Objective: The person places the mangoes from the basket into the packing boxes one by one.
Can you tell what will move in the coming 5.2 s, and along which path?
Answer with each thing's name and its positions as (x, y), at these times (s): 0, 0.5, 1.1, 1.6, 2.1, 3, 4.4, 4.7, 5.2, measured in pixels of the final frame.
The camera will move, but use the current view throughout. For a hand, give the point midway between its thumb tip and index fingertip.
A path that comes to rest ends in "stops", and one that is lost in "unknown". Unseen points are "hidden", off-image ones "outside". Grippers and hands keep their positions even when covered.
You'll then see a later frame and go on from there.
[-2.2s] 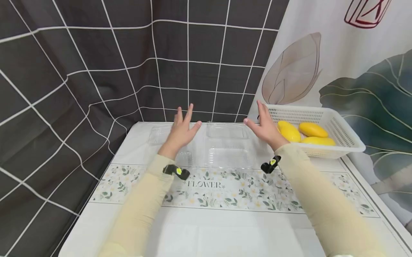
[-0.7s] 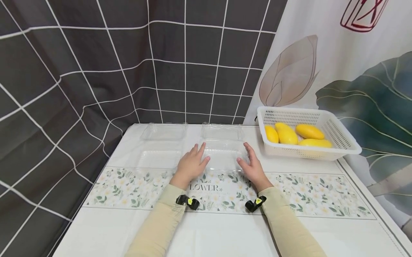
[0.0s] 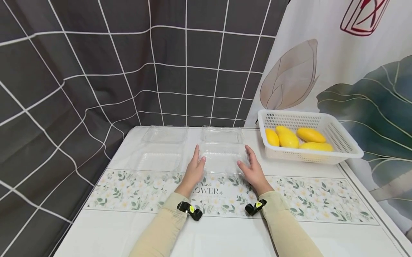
small yellow mango: (272, 138) (272, 138) (272, 138) (272, 138) (272, 138) (274, 135) (241, 132) (230, 142) (219, 158)
right hand: (245, 153) (251, 146) (285, 104) (280, 118) (274, 129) (273, 129) (239, 128) (227, 140) (214, 156)

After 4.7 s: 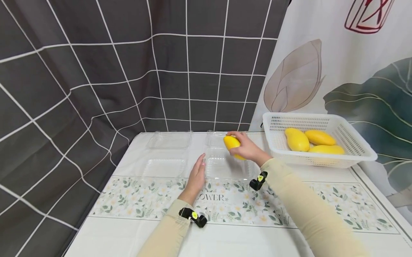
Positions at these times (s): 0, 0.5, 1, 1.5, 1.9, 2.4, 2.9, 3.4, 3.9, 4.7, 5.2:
small yellow mango: (234, 146) (223, 162) (217, 168) stops
large yellow mango: (297, 140) (297, 140) (297, 140) (297, 140) (297, 140) (297, 140) (293, 140) (293, 139) (293, 138) (288, 139) (286, 139)
right hand: (231, 144) (218, 160) (211, 166) (209, 164) (215, 155) (249, 126) (287, 130) (294, 135) (293, 135) (291, 142) (288, 141)

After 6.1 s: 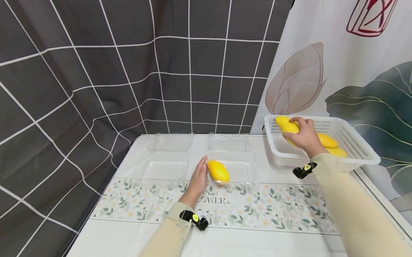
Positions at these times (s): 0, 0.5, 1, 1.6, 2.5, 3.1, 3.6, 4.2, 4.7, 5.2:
small yellow mango: (218, 171) (218, 171) (218, 171) (218, 171) (218, 171) (218, 172) (216, 180) stops
large yellow mango: (288, 128) (262, 134) (237, 155) (232, 163) (231, 165) (237, 169) (236, 177) stops
left hand: (208, 161) (208, 160) (208, 160) (208, 160) (208, 160) (202, 155) (205, 158) (204, 155) (204, 153) (201, 155)
right hand: (291, 126) (267, 138) (242, 159) (236, 166) (235, 165) (257, 153) (255, 156) (255, 153) (258, 148) (262, 146)

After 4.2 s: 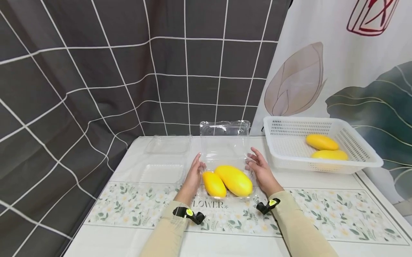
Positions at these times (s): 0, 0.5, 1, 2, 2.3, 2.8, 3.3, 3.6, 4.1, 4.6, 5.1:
clear plastic clamshell box: (226, 168) (226, 169) (227, 171) (227, 176) (227, 172) (227, 169) (227, 169) (227, 169) (228, 169) (229, 163) (231, 160)
small yellow mango: (214, 184) (215, 185) (214, 185) (214, 183) (216, 179) (215, 176) (215, 175) (214, 175) (215, 174) (217, 167) (218, 165)
large yellow mango: (234, 181) (235, 180) (234, 181) (235, 181) (235, 177) (233, 172) (233, 171) (233, 172) (234, 171) (235, 164) (236, 161)
left hand: (202, 158) (201, 156) (198, 158) (202, 159) (203, 160) (202, 160) (202, 162) (202, 165) (205, 167) (203, 164) (207, 165)
right hand: (254, 155) (257, 150) (261, 148) (256, 157) (256, 158) (255, 163) (255, 166) (257, 167) (258, 168) (260, 164) (263, 163)

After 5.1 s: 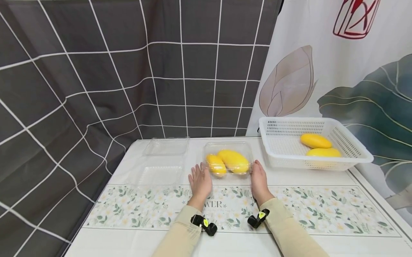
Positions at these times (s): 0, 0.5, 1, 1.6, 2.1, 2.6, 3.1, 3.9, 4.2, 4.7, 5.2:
clear plastic clamshell box: (228, 160) (228, 160) (227, 160) (227, 160) (227, 160) (227, 161) (238, 172) (272, 189) (290, 192) (319, 191) (326, 190)
small yellow mango: (216, 165) (216, 165) (216, 165) (216, 165) (216, 165) (216, 165) (227, 178) (258, 196) (276, 198) (303, 193) (308, 192)
large yellow mango: (234, 161) (234, 161) (234, 161) (234, 161) (234, 161) (233, 161) (245, 173) (280, 190) (297, 193) (326, 192) (331, 190)
left hand: (205, 165) (204, 165) (204, 165) (204, 164) (205, 165) (206, 162) (214, 175) (240, 192) (257, 196) (264, 203) (255, 194)
right hand: (259, 162) (259, 164) (258, 164) (259, 162) (259, 159) (254, 159) (267, 170) (310, 187) (328, 192) (365, 195) (380, 187)

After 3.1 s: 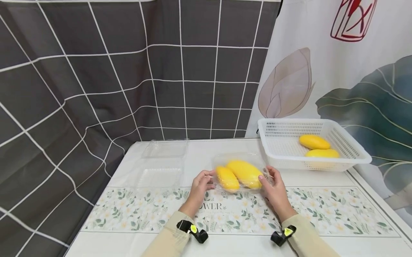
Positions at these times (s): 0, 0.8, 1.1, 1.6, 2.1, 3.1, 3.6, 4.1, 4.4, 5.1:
clear plastic clamshell box: (238, 173) (271, 189) (287, 191) (313, 191) (322, 190) stops
clear plastic clamshell box: (161, 170) (161, 170) (161, 170) (161, 170) (161, 170) (161, 170) (161, 170) (167, 169) (180, 168) (211, 168)
small yellow mango: (227, 179) (258, 197) (275, 198) (298, 193) (304, 192) stops
large yellow mango: (245, 174) (280, 191) (296, 194) (324, 192) (330, 191) stops
left hand: (214, 176) (241, 193) (258, 197) (264, 204) (255, 195) (125, 156) (123, 165) (138, 165) (153, 165) (190, 167)
right hand: (267, 171) (310, 188) (327, 192) (364, 195) (379, 187) (225, 157) (190, 169) (189, 175) (203, 173) (239, 173)

